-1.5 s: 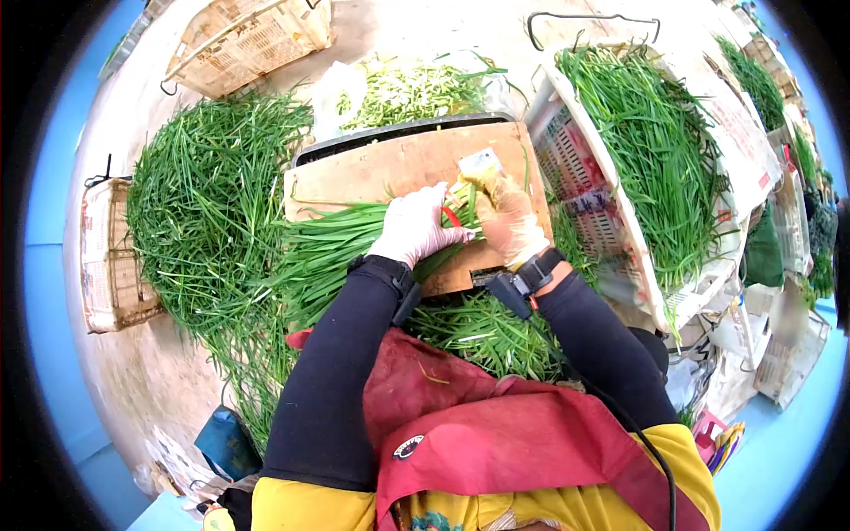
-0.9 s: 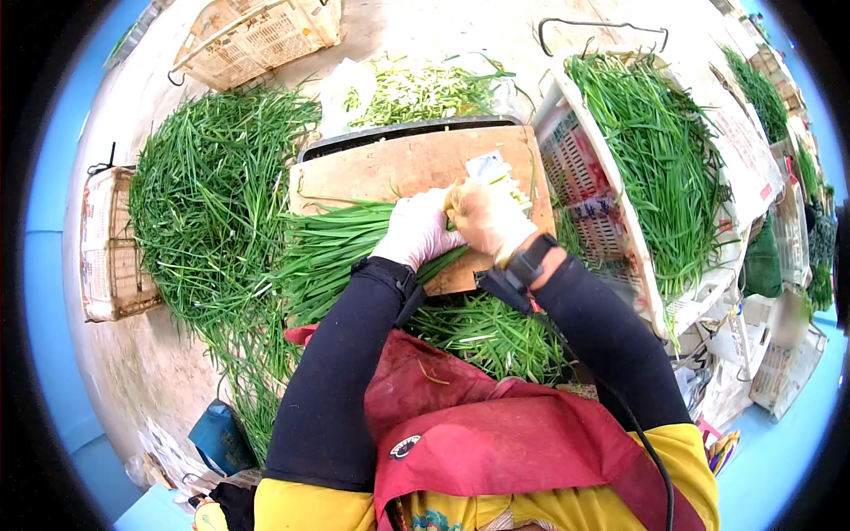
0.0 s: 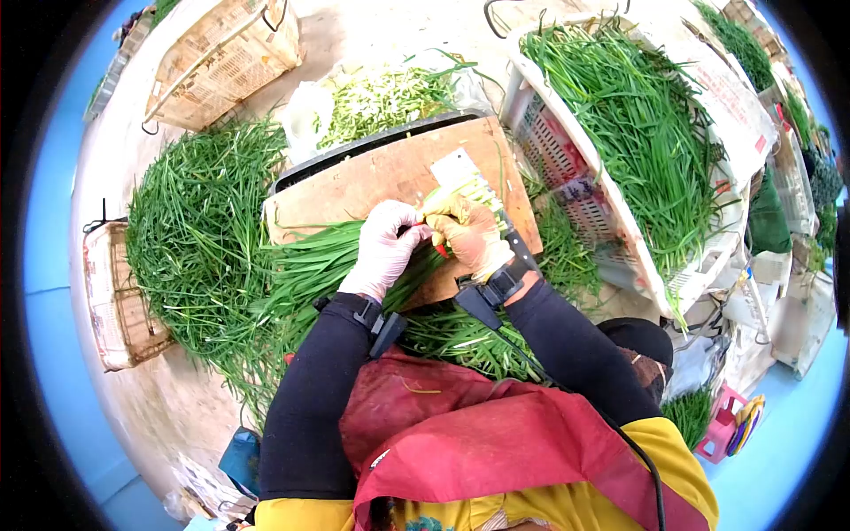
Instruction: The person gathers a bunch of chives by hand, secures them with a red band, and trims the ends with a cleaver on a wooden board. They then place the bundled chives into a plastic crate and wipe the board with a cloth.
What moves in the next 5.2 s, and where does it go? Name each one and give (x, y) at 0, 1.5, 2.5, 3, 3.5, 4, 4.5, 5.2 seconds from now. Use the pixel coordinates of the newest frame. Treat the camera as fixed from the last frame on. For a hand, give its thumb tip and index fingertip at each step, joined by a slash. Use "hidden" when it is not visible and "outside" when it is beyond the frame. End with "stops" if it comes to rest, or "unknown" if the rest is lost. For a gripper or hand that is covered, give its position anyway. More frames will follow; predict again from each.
bunch of green chives: (351, 252) (369, 214) (377, 230) (374, 249) (332, 256) (331, 248) (338, 245) (326, 249)
red band: (440, 248) (392, 180) (413, 205) (419, 215) (422, 218) (424, 221) (427, 223) hidden
left hand: (426, 229)/(416, 223) (385, 162)/(382, 163) (394, 176)/(393, 173) (400, 186)/(400, 185) (406, 186)/(404, 186) (407, 179)/(403, 183) (409, 191)/(411, 190) (417, 190)/(417, 182)
right hand: (430, 216)/(425, 215) (373, 201)/(364, 202) (401, 175)/(399, 173) (413, 183)/(412, 180) (404, 202)/(404, 197) (405, 195)/(401, 192) (416, 204)/(414, 200) (418, 225)/(417, 224)

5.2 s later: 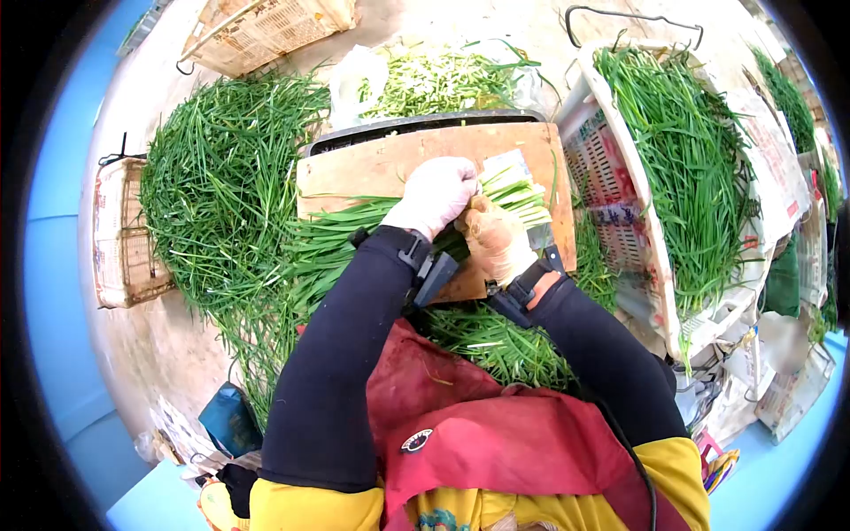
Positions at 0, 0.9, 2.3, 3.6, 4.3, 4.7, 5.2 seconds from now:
bunch of green chives: (361, 228) (371, 250) (362, 237) (382, 242) (369, 247) (371, 245) (358, 252)
red band: hidden (476, 229) (475, 233) (461, 235) (462, 236) (462, 237) (428, 243)
cleaver with black handle: (537, 232) (537, 232) (537, 232) (537, 232) (537, 232) (537, 232) (563, 240)
left hand: (470, 185)/(470, 177) (465, 224)/(468, 210) (454, 181)/(449, 182) (450, 269)/(461, 183) (461, 265)/(456, 183) (465, 223)/(454, 186) (432, 269)/(427, 189)
right hand: (464, 222)/(464, 221) (479, 176)/(461, 162) (475, 205)/(469, 202) (509, 221)/(512, 213) (517, 221)/(525, 214) (527, 217)/(531, 212) (551, 252)/(564, 215)

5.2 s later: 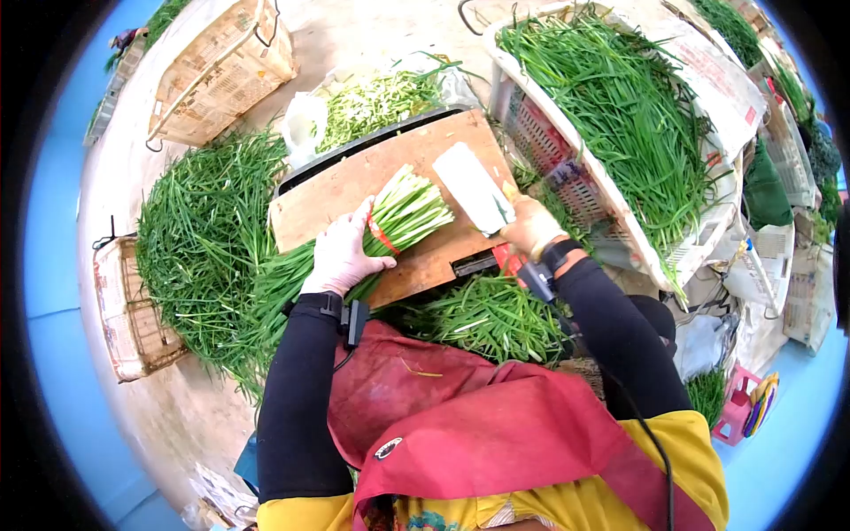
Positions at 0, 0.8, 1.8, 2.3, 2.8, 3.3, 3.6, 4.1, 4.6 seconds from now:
bunch of green chives: (325, 259) (320, 268) (325, 267) (328, 266) (317, 277) (287, 289) (315, 279) (315, 276) (318, 272)
cleaver with black handle: (478, 192) (454, 198) (468, 205) (475, 197) (424, 214) (411, 216) (411, 213) (399, 201) (382, 184)
left hand: (392, 260)/(371, 193) (378, 265)/(354, 201) (378, 263)/(344, 202) (412, 243)/(371, 179) (409, 243)/(376, 191) (400, 234)/(378, 189) (412, 233)/(384, 192) (410, 228)/(384, 202) (409, 225)/(383, 199)
right hand: (499, 219)/(503, 183) (477, 234)/(463, 202) (511, 245)/(516, 230) (496, 225)/(494, 188) (477, 250)/(452, 189) (471, 253)/(434, 197) (471, 251)/(434, 203) (457, 246)/(426, 197) (440, 229)/(413, 193)

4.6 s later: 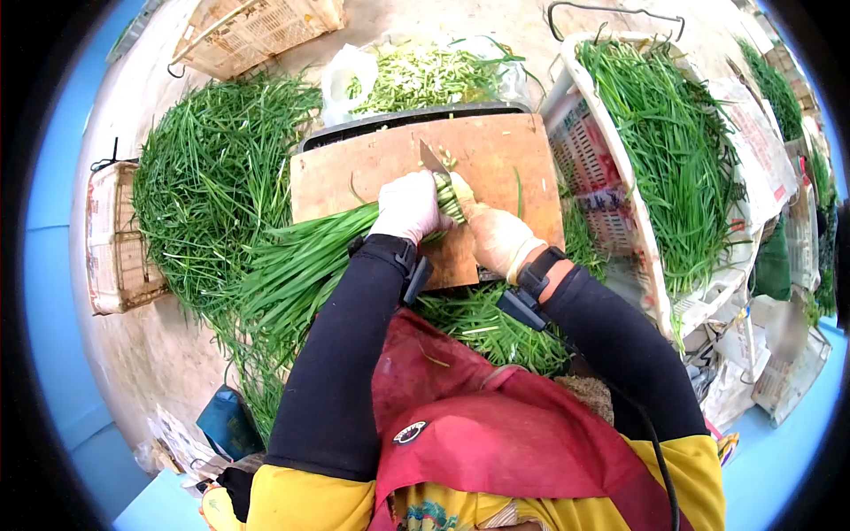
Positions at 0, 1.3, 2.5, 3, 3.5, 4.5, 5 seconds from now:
bunch of green chives: (339, 248) (352, 238) (347, 210) (597, 404) (587, 469) (549, 464) (551, 477)
red band: hidden (366, 212) (370, 166) (712, 332) (649, 434) (591, 443) (582, 458)
cleaver with black handle: (440, 173) (501, 221) (494, 179) stops
pale chive end trimmings: (452, 199) (460, 184) hidden hidden hidden hidden hidden
left hand: (449, 220)/(427, 184) (359, 260)/(324, 192) (349, 257)/(303, 185) (503, 510)/(498, 399) outside/(580, 451) outside outside
right hand: (483, 233)/(463, 188) (547, 200)/(539, 196) (411, 285)/(427, 198) (699, 404)/(668, 339) (668, 464)/(616, 400) (564, 495)/(583, 405) (567, 503)/(588, 423)

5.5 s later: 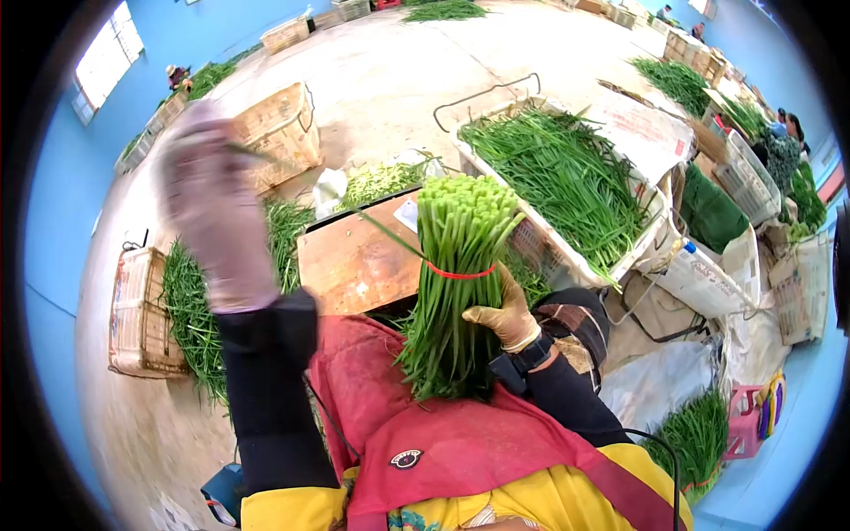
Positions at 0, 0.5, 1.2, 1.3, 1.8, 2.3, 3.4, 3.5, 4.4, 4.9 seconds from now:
bunch of green chives: (454, 295) (468, 293) (464, 305) (464, 306) (465, 298) (490, 289) (627, 276) (638, 279) (627, 459) (686, 480)
red band: (460, 275) (467, 281) (471, 288) (470, 289) (467, 286) (501, 267) (718, 291) (725, 302) (653, 488) (704, 510)
left hand: (213, 138)/(214, 122) (323, 239)/(323, 206) (477, 249)/(478, 238) (480, 252)/(478, 240) (184, 169)/(189, 159) (387, 305)/(391, 253) (446, 339)/(449, 315) (454, 342)/(459, 319) (472, 331)/(476, 317) (489, 338)/(489, 320)
right hand: (463, 313)/(476, 247) (468, 314)/(493, 242) (462, 324)/(480, 254) (461, 324)/(479, 254) (464, 318)/(487, 254) (502, 304)/(515, 251) (685, 299)/(677, 281) (693, 304)/(684, 284) (654, 479)/(630, 492) (704, 492)/(686, 511)

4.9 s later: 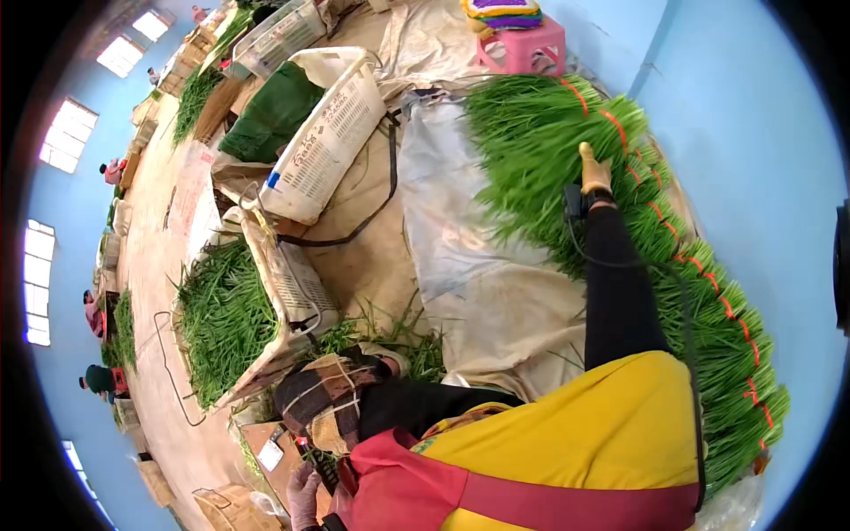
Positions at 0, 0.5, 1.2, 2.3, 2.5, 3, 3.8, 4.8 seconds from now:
handful of loose chive scraps: (327, 452) (327, 452) (327, 452) (397, 431) (398, 434) (381, 451) outside hidden
left hand: (316, 472)/(308, 462) (321, 488)/(311, 480) (337, 478)/(330, 472) (380, 457)/(391, 461) (377, 453)/(387, 455) (347, 467)/(355, 461) outside outside
right hand: (582, 136)/(612, 153) (459, 300)/(463, 302) (262, 439)/(260, 433) (349, 415)/(341, 390) (348, 414)/(342, 392) (337, 408)/(332, 391) outside (368, 521)/(367, 517)

